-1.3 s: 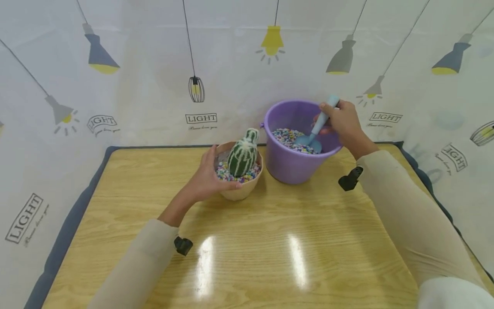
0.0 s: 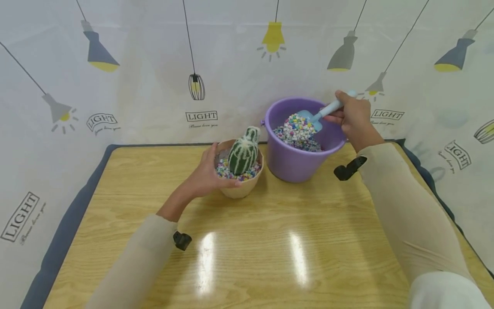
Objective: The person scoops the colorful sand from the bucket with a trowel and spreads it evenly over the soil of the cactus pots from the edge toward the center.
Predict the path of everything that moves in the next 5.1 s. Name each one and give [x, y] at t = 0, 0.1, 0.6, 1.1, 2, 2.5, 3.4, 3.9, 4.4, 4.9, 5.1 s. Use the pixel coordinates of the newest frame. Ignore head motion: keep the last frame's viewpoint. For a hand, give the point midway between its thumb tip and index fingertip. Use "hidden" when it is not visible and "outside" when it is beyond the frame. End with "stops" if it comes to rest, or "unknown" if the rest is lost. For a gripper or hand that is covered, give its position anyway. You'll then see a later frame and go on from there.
light blue trowel: [320, 115] [320, 115] [322, 112] [325, 118] [321, 141] [321, 151] [312, 169] [305, 170] [299, 168] [298, 164] [295, 162]
right hand: [334, 97] [334, 97] [339, 95] [343, 101] [343, 123] [340, 135] [330, 152] [327, 156] [322, 154] [320, 150] [316, 149]

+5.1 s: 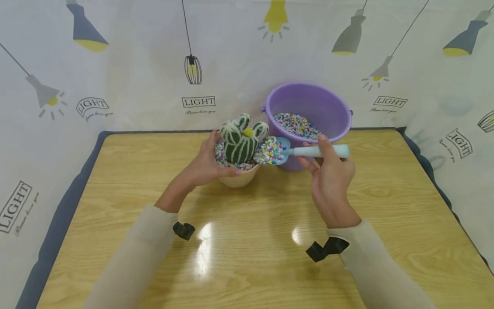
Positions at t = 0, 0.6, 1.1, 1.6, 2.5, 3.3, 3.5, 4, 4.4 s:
light blue trowel: [297, 152] [293, 148] [292, 146] [295, 148] [297, 145] [294, 136] [293, 134] [291, 131] [291, 128]
right hand: [319, 138] [312, 131] [313, 127] [316, 128] [316, 129] [309, 124] [308, 122] [305, 120] [304, 114]

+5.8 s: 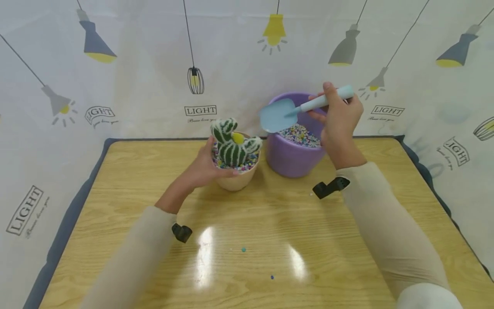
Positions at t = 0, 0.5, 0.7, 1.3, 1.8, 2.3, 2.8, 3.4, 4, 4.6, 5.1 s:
light blue trowel: [303, 108] [319, 102] [326, 100] [326, 101] [320, 106] [319, 109] [317, 110] [317, 113] [314, 120] stops
right hand: [325, 87] [344, 81] [348, 78] [338, 79] [324, 87] [329, 89] [326, 91] [323, 93] [314, 98] stops

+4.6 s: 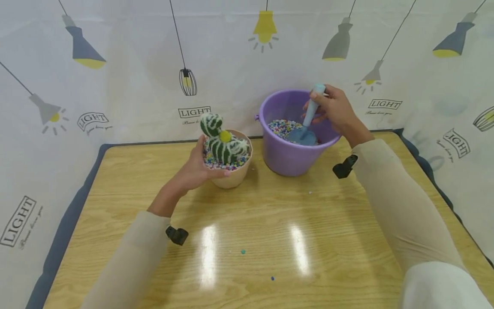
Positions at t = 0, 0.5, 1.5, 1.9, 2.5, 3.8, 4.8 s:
light blue trowel: [309, 118] [310, 118] [309, 117] [307, 114] [309, 109] [315, 113] [299, 141]
right hand: [307, 99] [307, 97] [313, 93] [317, 91] [327, 86] [343, 92] [328, 124]

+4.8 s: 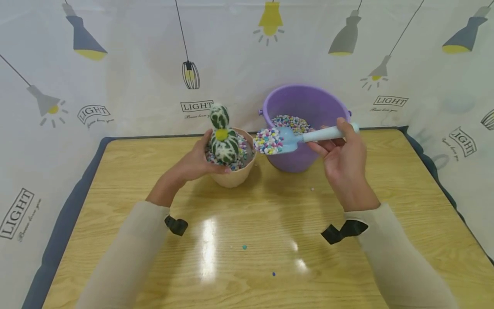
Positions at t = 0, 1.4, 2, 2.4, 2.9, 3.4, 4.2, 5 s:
light blue trowel: [303, 138] [276, 149] [273, 145] [271, 141] [269, 136] [270, 127] [324, 88] [328, 86]
right hand: [334, 121] [303, 134] [293, 128] [287, 125] [279, 120] [277, 110] [350, 64] [342, 63]

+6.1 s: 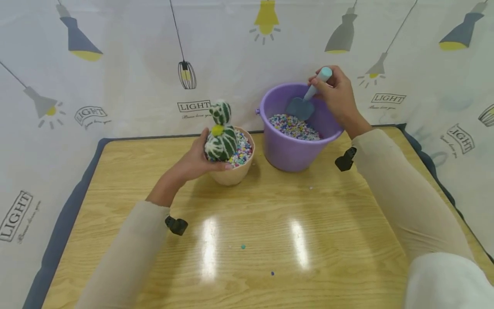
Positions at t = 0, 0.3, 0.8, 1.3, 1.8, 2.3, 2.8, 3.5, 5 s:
light blue trowel: [310, 94] [309, 97] [307, 105] [309, 109] [310, 112] [309, 113] [306, 108] [322, 99] [293, 127]
right hand: [311, 81] [310, 83] [304, 90] [305, 90] [309, 90] [309, 90] [318, 83] [344, 79] [321, 107]

